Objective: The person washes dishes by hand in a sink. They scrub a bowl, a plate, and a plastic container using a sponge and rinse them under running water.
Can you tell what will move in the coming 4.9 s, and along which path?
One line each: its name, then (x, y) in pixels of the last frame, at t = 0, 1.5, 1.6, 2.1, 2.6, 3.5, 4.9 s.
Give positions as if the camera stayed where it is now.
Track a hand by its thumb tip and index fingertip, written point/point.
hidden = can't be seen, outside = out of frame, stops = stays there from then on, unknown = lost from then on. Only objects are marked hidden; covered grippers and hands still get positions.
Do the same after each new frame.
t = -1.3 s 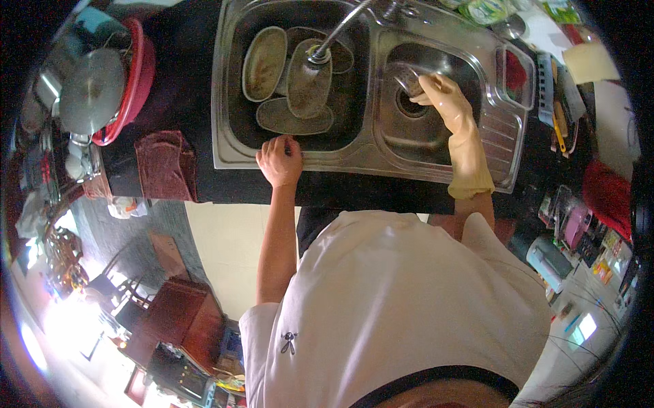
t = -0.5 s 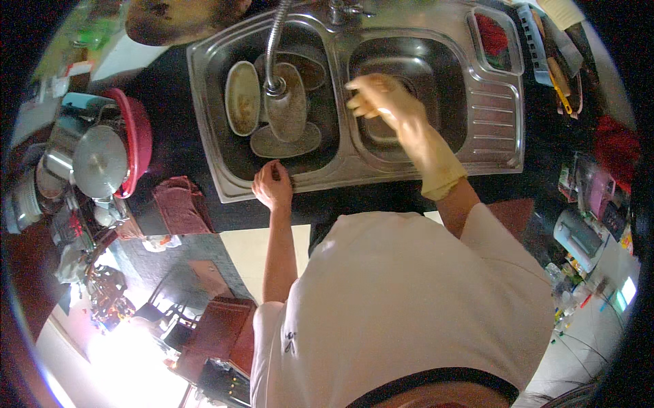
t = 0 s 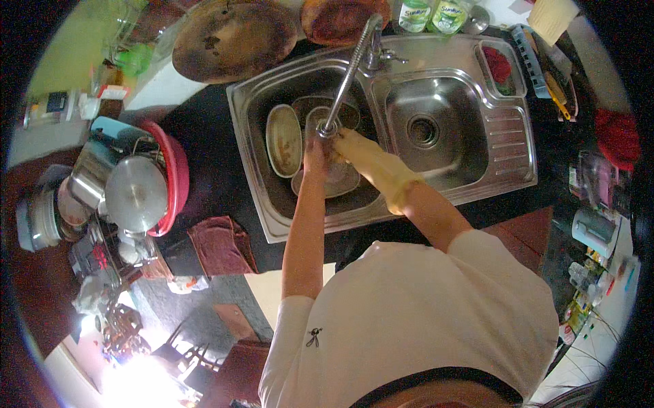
green and red scouring sponge: (504, 87) (504, 87) (499, 83) (506, 86) (471, 112) (334, 171) (319, 189)
clear plastic container with red scrubber: (501, 68) (501, 68) (501, 68) (501, 68) (501, 68) (495, 65) (311, 161)
left hand: (314, 133)/(321, 134) (349, 172)/(338, 157) (348, 174)/(337, 160) (343, 179)/(334, 171) (333, 173)/(325, 165) (329, 174)/(327, 171) (307, 187)/(304, 185)
right hand: (326, 141)/(328, 142) (505, 75)/(509, 73) (496, 82)/(504, 75) (508, 77)/(511, 74) (480, 106)/(475, 96) (475, 62)/(485, 58) (330, 150)/(310, 137)

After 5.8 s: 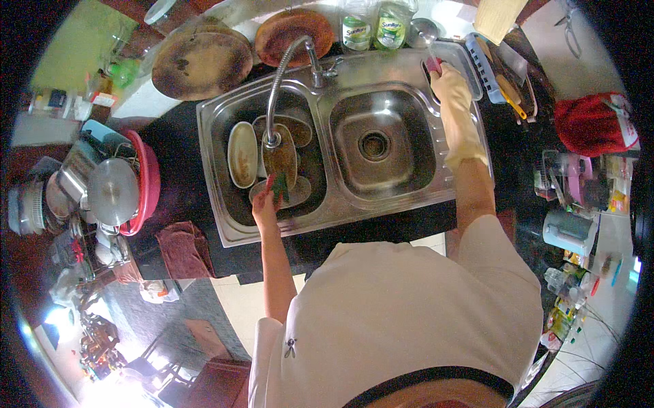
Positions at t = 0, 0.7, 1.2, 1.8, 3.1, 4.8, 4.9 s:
green and red scouring sponge: (277, 186) (275, 188) (276, 178) (296, 153) (297, 157) (293, 163) (293, 163)
clear plastic container with red scrubber: (453, 69) (450, 77) (444, 77) (429, 78) stops
left hand: (272, 191)/(268, 190) (268, 192)/(266, 184) (268, 182)/(266, 180) (278, 183)/(273, 183) (283, 185)/(276, 171) stops
right hand: (430, 71)/(438, 68) (432, 78)/(436, 76) (441, 71)/(456, 67) (292, 166)/(286, 156) (294, 171)/(293, 166) (348, 50)/(350, 60) (350, 52)/(353, 62)

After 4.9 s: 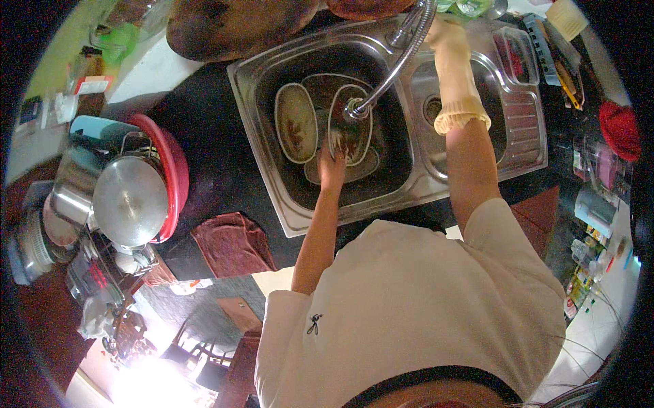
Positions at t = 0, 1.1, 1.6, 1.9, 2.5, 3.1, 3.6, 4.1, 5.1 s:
oval metal dish: (349, 125) (348, 116) (355, 112) (356, 113) (350, 119) (354, 117) (344, 121) (344, 117) (349, 120)
green and red scouring sponge: (348, 130) (334, 130) (335, 130) (332, 142) (328, 140) (325, 138) (322, 141) (319, 145) hidden
left hand: (339, 149)/(327, 135) (325, 139)/(319, 122) (326, 135)/(325, 114) (324, 137)/(324, 115) (320, 142)/(318, 123) (321, 138)/(316, 121) (312, 141)/(306, 130) (313, 136)/(305, 127) (324, 138)/(321, 117)
right hand: (427, 10)/(429, 22) (333, 137)/(330, 122) (337, 119)/(335, 117) (328, 153)/(322, 137) (329, 156)/(324, 145) (329, 152)/(328, 145) (331, 126)/(332, 123) (327, 142)/(323, 133) (331, 134)/(333, 135)

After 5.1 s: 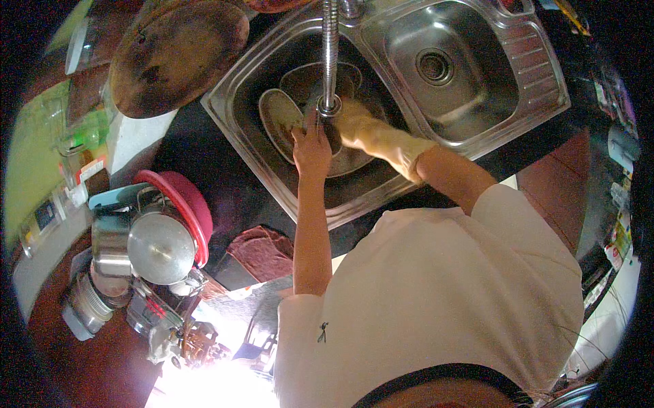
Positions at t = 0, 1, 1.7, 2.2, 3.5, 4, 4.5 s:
oval metal dish: (329, 115) (324, 113) (332, 103) (336, 115) (335, 108) (340, 105) (301, 123)
green and red scouring sponge: hidden (328, 140) (329, 141) (329, 142) hidden (336, 122) hidden
left hand: (320, 133)/(311, 112) (318, 141)/(310, 123) (326, 125)/(317, 115) (320, 136)/(306, 119) (322, 129)/(305, 113) (321, 126)/(308, 108) (295, 126)/(287, 119)
right hand: (328, 123)/(332, 123) (330, 151)/(326, 143) (334, 131)/(334, 126) (333, 166)/(331, 161) (347, 160)/(337, 155) (341, 137)/(334, 124) (313, 155)/(310, 147)

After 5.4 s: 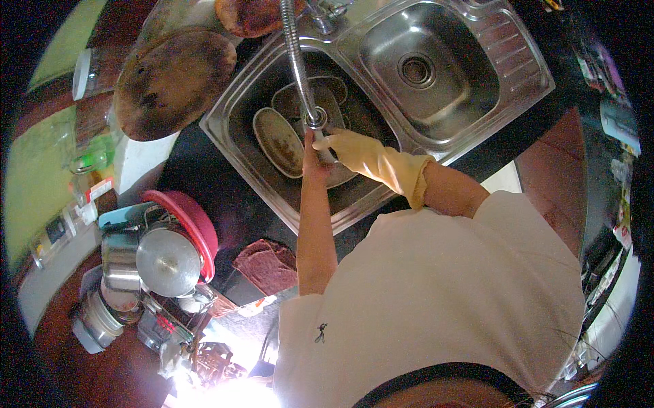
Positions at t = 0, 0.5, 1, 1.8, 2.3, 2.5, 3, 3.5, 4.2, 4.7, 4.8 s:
green and red scouring sponge: hidden (331, 148) (337, 127) (315, 139) (315, 142) (310, 137) (314, 147) (330, 153) (334, 127) (329, 150) (328, 156)
left hand: (307, 127)/(322, 126) (305, 129)/(317, 132) (311, 125)/(320, 133) (294, 134)/(315, 128) (291, 134)/(318, 128) (288, 139)/(314, 134) (293, 139)/(318, 135) (300, 132)/(312, 131) (306, 125)/(319, 130) (308, 130)/(324, 129) (294, 131)/(311, 129)
right hand: (320, 155)/(317, 151) (334, 161)/(329, 150) (351, 120)/(341, 114) (319, 145)/(311, 136) (332, 148)/(323, 144) (316, 148)/(306, 139) (314, 149)/(312, 142) (337, 165)/(337, 164) (338, 138)/(331, 133) (323, 141)/(317, 142) (329, 161)/(324, 154)

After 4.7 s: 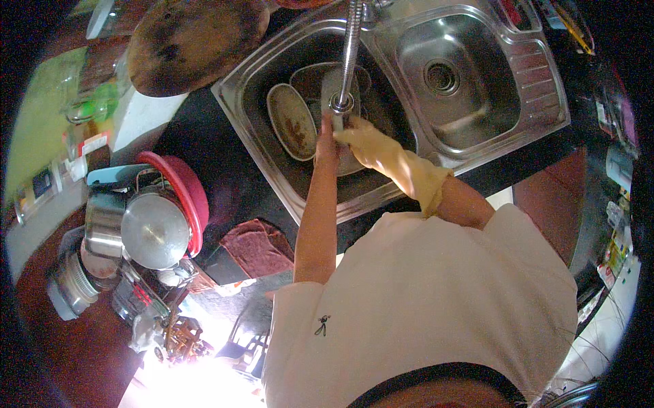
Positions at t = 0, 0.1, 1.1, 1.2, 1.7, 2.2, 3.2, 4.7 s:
oval metal dish: (338, 110) (334, 115) (333, 124) (333, 120) (335, 114) (339, 116) (331, 115) (341, 123)
green and red scouring sponge: (342, 138) (339, 144) hidden hidden (343, 132) (347, 136) (328, 140) (346, 156)
left hand: (325, 113)/(340, 116) (311, 111)/(327, 113) (329, 131)/(315, 122) (327, 121)/(323, 124) (320, 109)/(335, 109) (322, 110)/(336, 116) (309, 112)/(325, 113) (323, 116)/(334, 122)
right hand: (341, 127)/(334, 127) (340, 149)/(336, 141) (334, 106)/(334, 109) (331, 112)/(330, 115) (351, 157)/(346, 150) (359, 158)/(352, 153) (336, 140)/(334, 140) (342, 169)/(340, 163)

